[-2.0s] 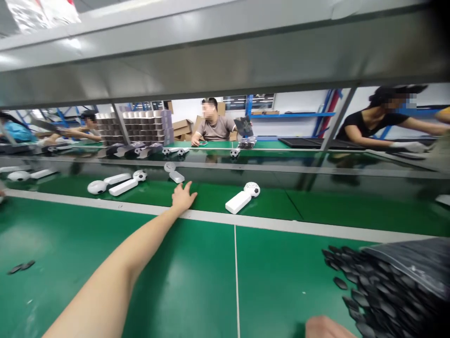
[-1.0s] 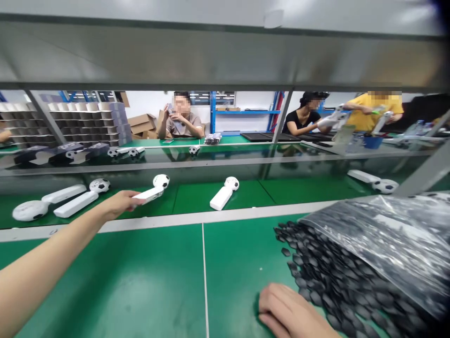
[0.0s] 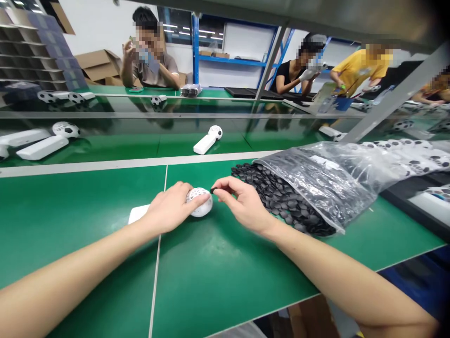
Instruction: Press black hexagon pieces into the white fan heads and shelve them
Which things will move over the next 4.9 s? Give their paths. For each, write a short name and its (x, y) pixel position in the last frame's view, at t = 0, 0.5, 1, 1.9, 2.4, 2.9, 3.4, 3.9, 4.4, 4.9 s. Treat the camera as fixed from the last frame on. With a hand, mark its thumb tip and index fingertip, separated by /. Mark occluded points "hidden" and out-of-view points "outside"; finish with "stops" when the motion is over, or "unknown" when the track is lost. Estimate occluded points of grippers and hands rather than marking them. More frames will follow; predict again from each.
white soccer-ball handheld fan: (179, 207) (192, 208) (196, 205) (188, 192) (185, 192) (184, 191) (185, 191) (190, 188) (201, 190) (199, 191)
black hexagon piece: (212, 191) (209, 220) (207, 218) hidden hidden hidden hidden hidden hidden hidden
left hand: (203, 198)/(193, 199) (213, 224)/(212, 191) (213, 217)/(213, 194) (187, 201)/(205, 186) (207, 220)/(203, 188) (209, 212)/(204, 190) (208, 210)/(202, 191) (207, 216)/(205, 193) (201, 221)/(212, 193) (198, 219)/(211, 195)
right hand: (217, 192)/(214, 193) (212, 219)/(215, 223) (212, 219)/(211, 193) (238, 188)/(236, 192) (214, 208)/(207, 212) (209, 207)/(208, 192) (209, 206)/(206, 188) (217, 192)/(214, 187) (236, 182)/(234, 182) (225, 198)/(214, 198)

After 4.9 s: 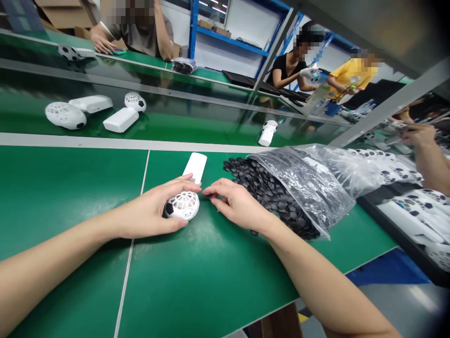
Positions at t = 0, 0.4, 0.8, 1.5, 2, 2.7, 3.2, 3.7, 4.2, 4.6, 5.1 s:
black hexagon piece: (207, 195) (208, 195) (205, 204) (191, 217) (189, 213) (192, 214) hidden hidden hidden hidden hidden
black hexagon piece: hidden hidden hidden hidden hidden hidden hidden hidden (203, 196) (197, 201) (180, 210)
left hand: (183, 219)/(201, 191) (182, 219)/(202, 192) (183, 219)/(202, 192) (193, 221)/(203, 194) (190, 217)/(204, 194) (190, 217)/(204, 202) (185, 214)/(200, 197) (189, 216)/(189, 192) (173, 212)/(187, 188) (169, 212)/(188, 191) (179, 214)/(189, 190)
right hand: (216, 196)/(203, 195) (210, 196)/(209, 198) (208, 201)/(202, 193) (195, 214)/(195, 216) (192, 213)/(200, 212) (192, 214)/(201, 209) (224, 164)/(223, 161) (233, 174)/(227, 173) (209, 193)/(202, 194) (203, 202)/(192, 201) (186, 208)/(184, 209)

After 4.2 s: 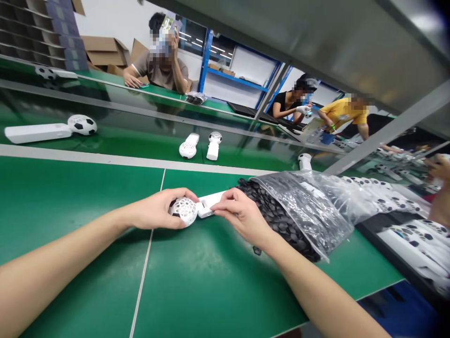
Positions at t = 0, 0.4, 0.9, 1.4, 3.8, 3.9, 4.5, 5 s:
white soccer-ball handheld fan: (198, 207) (197, 208) (197, 207) (198, 205) (226, 153) stops
white soccer-ball handheld fan: (189, 146) (189, 146) (189, 146) (189, 146) hidden hidden (194, 220) (194, 219)
black hexagon piece: (213, 211) (208, 216) (193, 223) (192, 219) hidden hidden hidden hidden
right hand: (218, 210)/(212, 210) (213, 218)/(203, 216) (198, 222)/(197, 222) (192, 221)/(199, 220) (251, 207)/(243, 202) (242, 200)/(235, 197) (216, 223)/(214, 223) (209, 228)/(215, 216)

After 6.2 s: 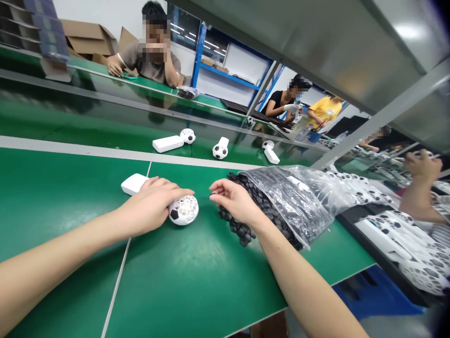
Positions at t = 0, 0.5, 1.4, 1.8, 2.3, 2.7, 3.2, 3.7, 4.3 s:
white soccer-ball handheld fan: (165, 200) (165, 202) (165, 200) (182, 204) (183, 202) (182, 197) (183, 197) (183, 196) (187, 199)
black hexagon piece: (212, 194) (194, 218) (189, 219) hidden hidden hidden hidden hidden hidden
black hexagon piece: hidden hidden hidden hidden hidden (199, 214) (186, 223) (186, 220) hidden
left hand: (165, 203)/(193, 195) (187, 230)/(192, 195) (190, 221)/(190, 199) (191, 237)/(203, 208) (190, 235)/(200, 215) (180, 226)/(192, 204) (185, 227)/(193, 206) (185, 223)/(197, 207) (190, 229)/(192, 201)
right hand: (211, 197)/(208, 192) (197, 217)/(196, 217) (188, 220)/(193, 201) (221, 189)/(220, 187) (212, 196)/(209, 195) (203, 212)/(199, 213) (189, 221)/(193, 223) (184, 220)/(196, 218) (221, 196)/(219, 194)

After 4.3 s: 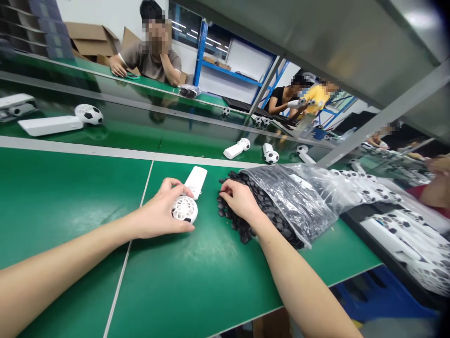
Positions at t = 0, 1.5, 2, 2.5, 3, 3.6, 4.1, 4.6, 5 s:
white soccer-ball handheld fan: (188, 197) (200, 201) (172, 146) (170, 141) stops
white soccer-ball handheld fan: (13, 106) (13, 106) (13, 106) (13, 106) (71, 122) (130, 189) (192, 205) (187, 203) (188, 205)
black hexagon piece: hidden hidden hidden hidden hidden hidden (212, 194) (195, 212) (196, 213)
left hand: (191, 227)/(193, 199) (194, 220)/(197, 204) (168, 159)/(167, 146) (132, 125)/(119, 113) (92, 146)/(82, 130) (149, 218)/(149, 195) (201, 219)/(195, 186) (204, 220)/(203, 194) (201, 219)/(201, 194)
right hand: (222, 194)/(220, 193) (193, 216)/(198, 214) (230, 197)/(228, 193) (229, 198)/(228, 201) unknown

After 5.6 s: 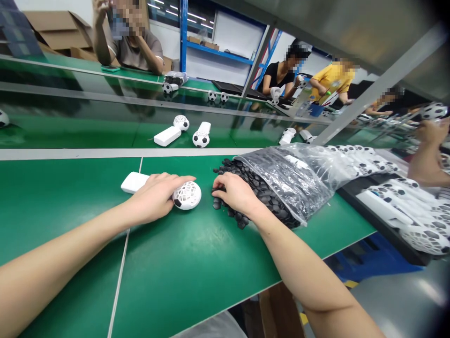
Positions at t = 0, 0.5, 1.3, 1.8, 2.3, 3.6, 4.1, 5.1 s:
white soccer-ball handheld fan: (167, 191) (168, 190) (160, 185) (150, 185) (145, 186) (165, 185) (167, 188) (168, 184)
black hexagon piece: hidden (207, 193) (196, 192) (181, 198) hidden hidden hidden hidden
left hand: (170, 198)/(194, 180) (169, 197)/(194, 179) (170, 202)/(185, 175) (191, 209)/(187, 177) (190, 209)/(189, 179) (176, 211)/(192, 185) (179, 214)/(194, 191) (186, 210)/(193, 187)
right hand: (215, 193)/(214, 192) (217, 190)/(216, 192) (201, 189)/(196, 191) (184, 198)/(186, 200) (184, 197)/(184, 199) (200, 194)/(198, 191) (191, 200)/(184, 204) (182, 205)/(190, 186)

